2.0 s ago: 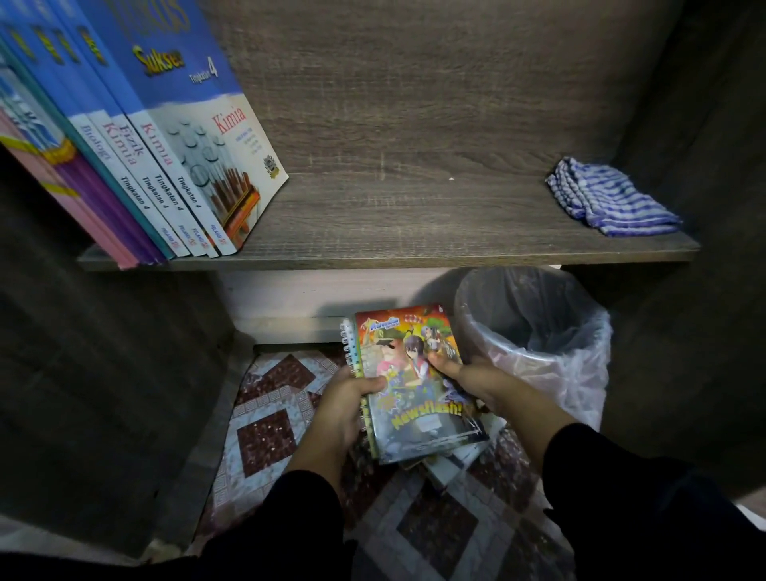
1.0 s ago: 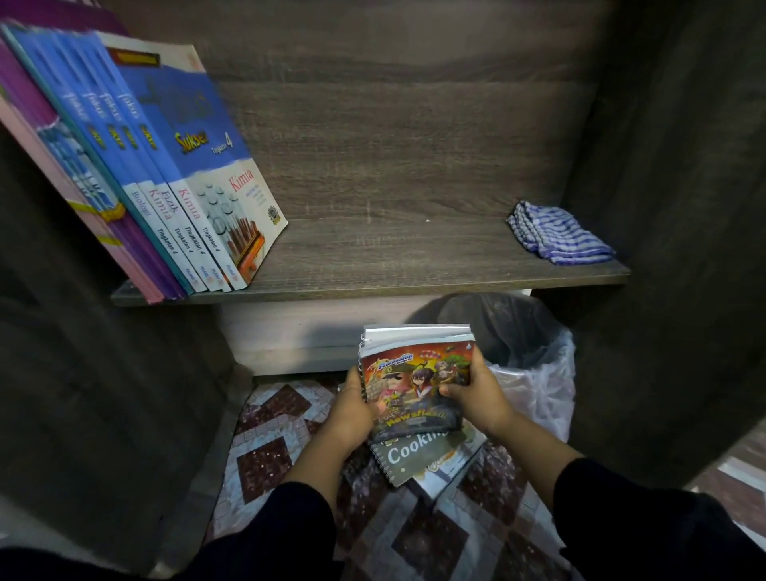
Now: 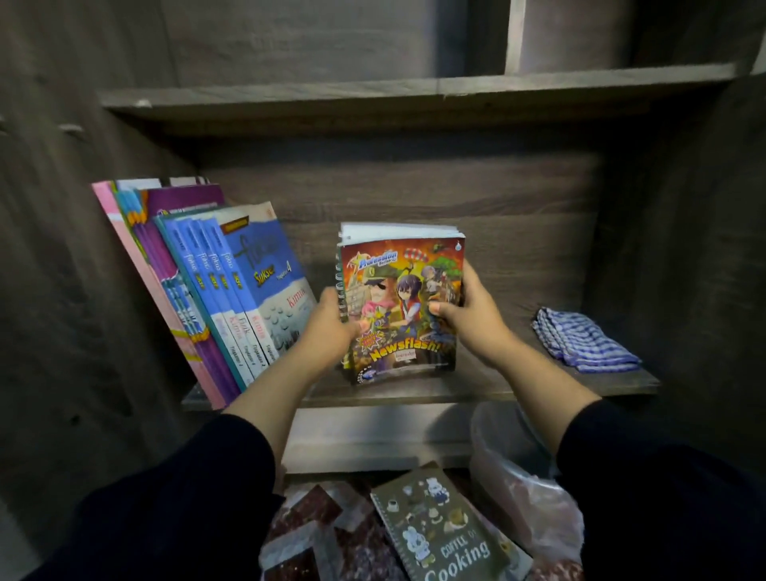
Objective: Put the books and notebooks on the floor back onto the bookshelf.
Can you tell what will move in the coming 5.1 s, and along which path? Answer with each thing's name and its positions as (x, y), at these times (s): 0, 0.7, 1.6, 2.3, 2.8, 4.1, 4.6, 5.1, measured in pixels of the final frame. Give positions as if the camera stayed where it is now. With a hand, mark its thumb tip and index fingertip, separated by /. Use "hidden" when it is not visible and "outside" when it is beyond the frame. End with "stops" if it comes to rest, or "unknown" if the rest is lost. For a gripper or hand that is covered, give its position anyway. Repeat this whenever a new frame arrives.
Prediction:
Newsflash comic and spiral notebook bundle: (401, 304) (330, 296) (303, 310) (299, 304) (295, 292) (293, 306) stops
brown Coffee Cooking spiral notebook: (437, 531) (437, 531) (437, 531) (437, 531) (437, 531) hidden (317, 494) (364, 511)
pastel pink and white comic book: (509, 555) hidden hidden hidden hidden (451, 542) (437, 542) (447, 526)
left hand: (366, 320)/(353, 299) (314, 336)/(293, 322) (309, 334)/(288, 351) (298, 319)/(284, 329) (329, 364)/(311, 373) unknown
right hand: (434, 309)/(444, 255) (411, 372)/(416, 337) (335, 371)/(335, 345) (328, 362)/(326, 342) (362, 358)/(355, 356) (462, 532)/(482, 521) (417, 543)/(444, 508) (436, 528)/(447, 531)

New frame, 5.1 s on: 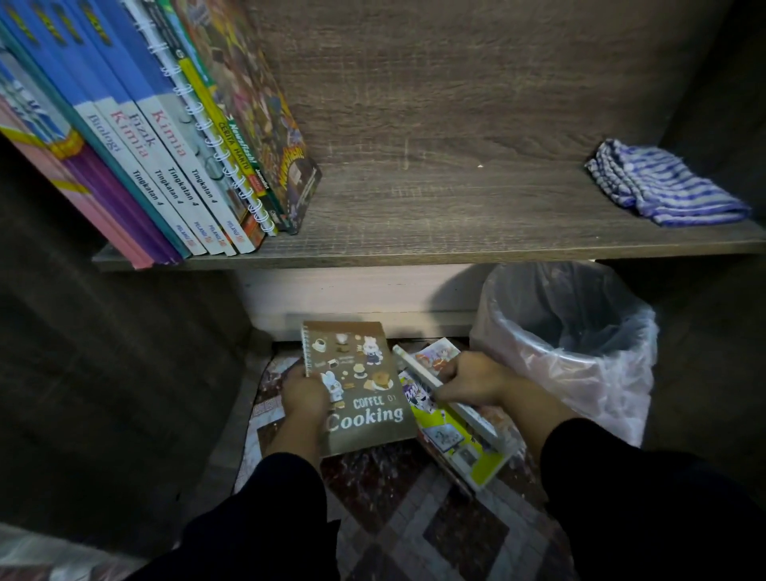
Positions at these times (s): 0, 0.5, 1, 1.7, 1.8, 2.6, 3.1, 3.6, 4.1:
brown Coffee Cooking spiral notebook: (357, 386) (380, 375) (387, 367) (431, 305) (433, 319) (568, 179) hidden hidden hidden
pastel pink and white comic book: (455, 401) (447, 407) (451, 408) (447, 368) (451, 377) (481, 330) (457, 165) (451, 183) (386, 84)
lime green comic book: (452, 441) (452, 441) (494, 463) hidden hidden hidden (477, 236) (457, 247) (452, 194)
left hand: (313, 376)/(324, 367) (405, 384)/(401, 404) (435, 409)/(433, 408) (421, 373)/(415, 340) (422, 393)/(422, 358) (422, 376)/(426, 348) (411, 194)/(407, 188) (399, 190)/(388, 185) (341, 105)/(309, 112)
right hand: (437, 398)/(449, 400) (464, 391)/(467, 395) (458, 394)/(470, 399) (448, 384)/(460, 349) (458, 400)/(472, 355) (523, 359)/(515, 282) (491, 156)/(488, 188) (489, 177)/(487, 200) (499, 163)/(514, 186)

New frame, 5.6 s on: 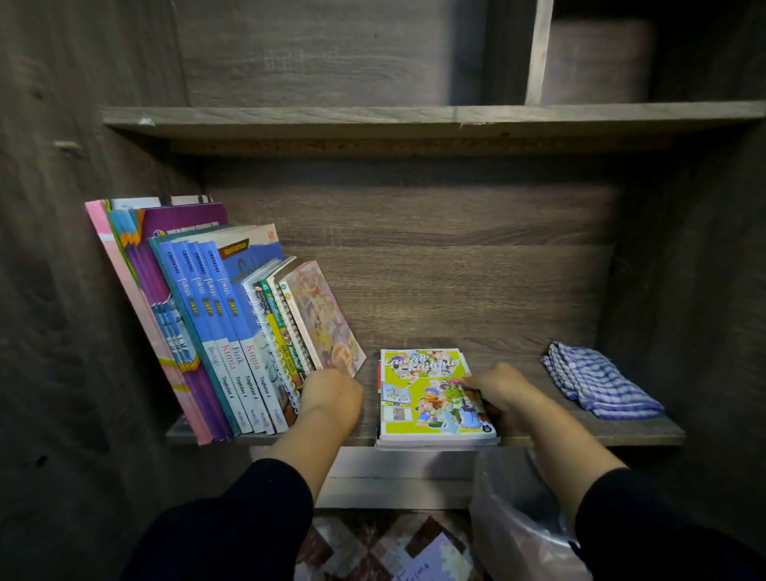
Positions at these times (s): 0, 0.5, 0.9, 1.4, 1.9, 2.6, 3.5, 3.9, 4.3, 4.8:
pastel pink and white comic book: (321, 321) (300, 333) stops
lime green comic book: (431, 394) (431, 394) (434, 395) (446, 397) (323, 308) (330, 330) (306, 330) stops
dark Thailand comic book: hidden hidden hidden (430, 400) (430, 400) (430, 400) (414, 359) (344, 331) (339, 318) (331, 315)
left hand: (337, 385)/(343, 380) (341, 388)/(346, 382) (399, 386)/(389, 392) (411, 392)/(401, 390) (332, 340)/(313, 342) (337, 358)/(319, 377) (369, 350)/(370, 359) (346, 358)/(330, 358) (356, 408)/(365, 381) (364, 390)/(357, 363)
right hand: (465, 385)/(481, 391) (474, 389)/(480, 393) (477, 399)/(484, 399) (489, 402)/(486, 403) (475, 399)/(477, 397) (472, 398)/(475, 395) (460, 395)/(460, 388) (455, 394)/(456, 392) (455, 396)/(452, 392) (451, 390)/(450, 391)

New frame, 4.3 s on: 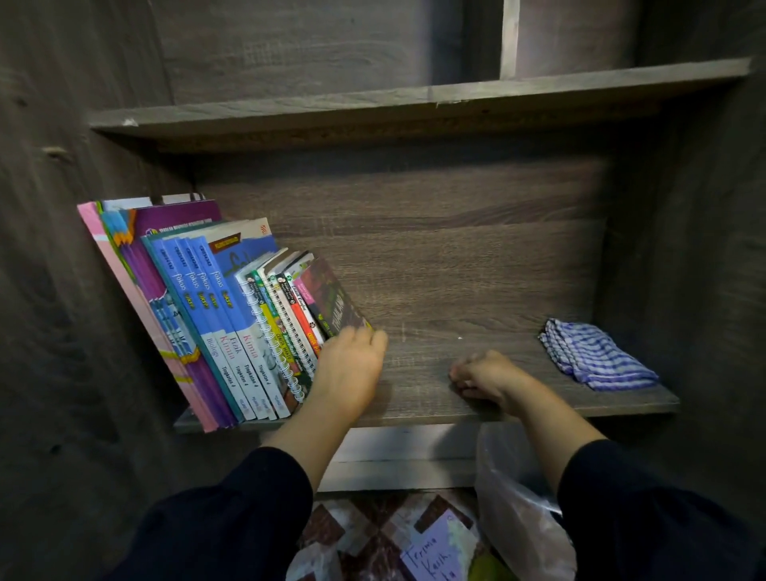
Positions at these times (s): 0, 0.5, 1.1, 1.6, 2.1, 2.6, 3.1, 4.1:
thick purple and green novel: (455, 557) (455, 557) (455, 557) (455, 557) (455, 557) (464, 573) outside (428, 563)
left hand: (353, 391)/(361, 365) (361, 374)/(354, 349) (366, 376)/(359, 357) (366, 387)/(366, 376) (416, 492)/(411, 485) (420, 565)/(415, 571) outside (397, 574)/(397, 515)
right hand: (451, 376)/(448, 373) (447, 370)/(446, 372) (447, 375)/(443, 377) (433, 380)/(427, 390) (458, 533)/(460, 541) (464, 558)/(463, 559) (466, 558)/(464, 561) outside/(443, 560)

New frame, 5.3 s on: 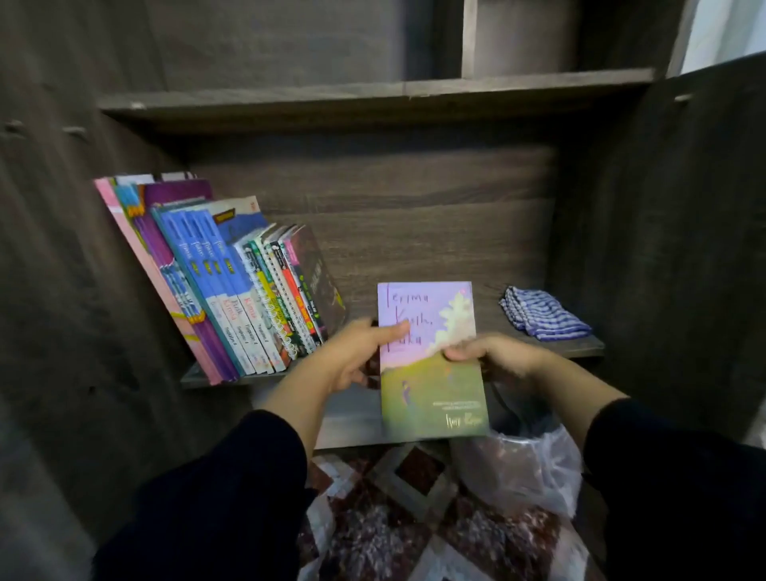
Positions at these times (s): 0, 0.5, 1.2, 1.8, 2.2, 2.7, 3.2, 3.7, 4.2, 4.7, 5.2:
thick purple and green novel: (431, 359) (420, 311) (351, 277) (348, 283) (325, 282) (325, 287) (323, 295) stops
dark blue Oxford Fajar dictionary: hidden (426, 363) (420, 331) (420, 331) (420, 331) (420, 331) (420, 332) (419, 313) (372, 294) (365, 296) (361, 293)
left hand: (411, 329)/(407, 333) (396, 292)/(393, 303) (351, 275)/(322, 270) (353, 300)/(326, 294) (372, 345)/(377, 325) (370, 347)/(364, 334) (383, 325)/(388, 329) (400, 285)/(389, 281) (363, 274)/(343, 251) (359, 272)/(349, 236) (435, 298)/(435, 288)
right hand: (443, 361)/(436, 360) (429, 294)/(429, 310) (434, 309)/(433, 321) (431, 314)/(435, 321) (434, 316)/(436, 322) (441, 328)/(441, 327) (442, 329)/(432, 330) (447, 320)/(430, 304) (417, 329)/(406, 317) (394, 339)/(381, 328) (504, 304)/(508, 308)

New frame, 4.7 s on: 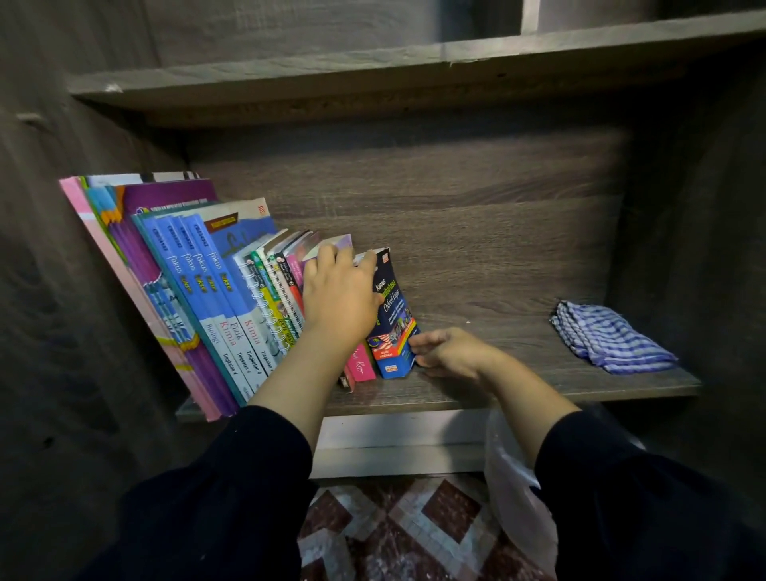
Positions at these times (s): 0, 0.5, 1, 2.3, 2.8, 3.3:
blue and white checked cloth: (609, 338) (622, 334) (572, 359) (498, 172) outside outside
left hand: (382, 286)/(370, 244) (477, 319)/(475, 305) (563, 377)/(561, 356) (424, 182)/(436, 181) outside (347, 33)/(354, 35)
right hand: (424, 366)/(408, 350) (560, 324)/(563, 328) (540, 327)/(541, 334) (535, 189)/(532, 179) outside (448, 14)/(441, 24)

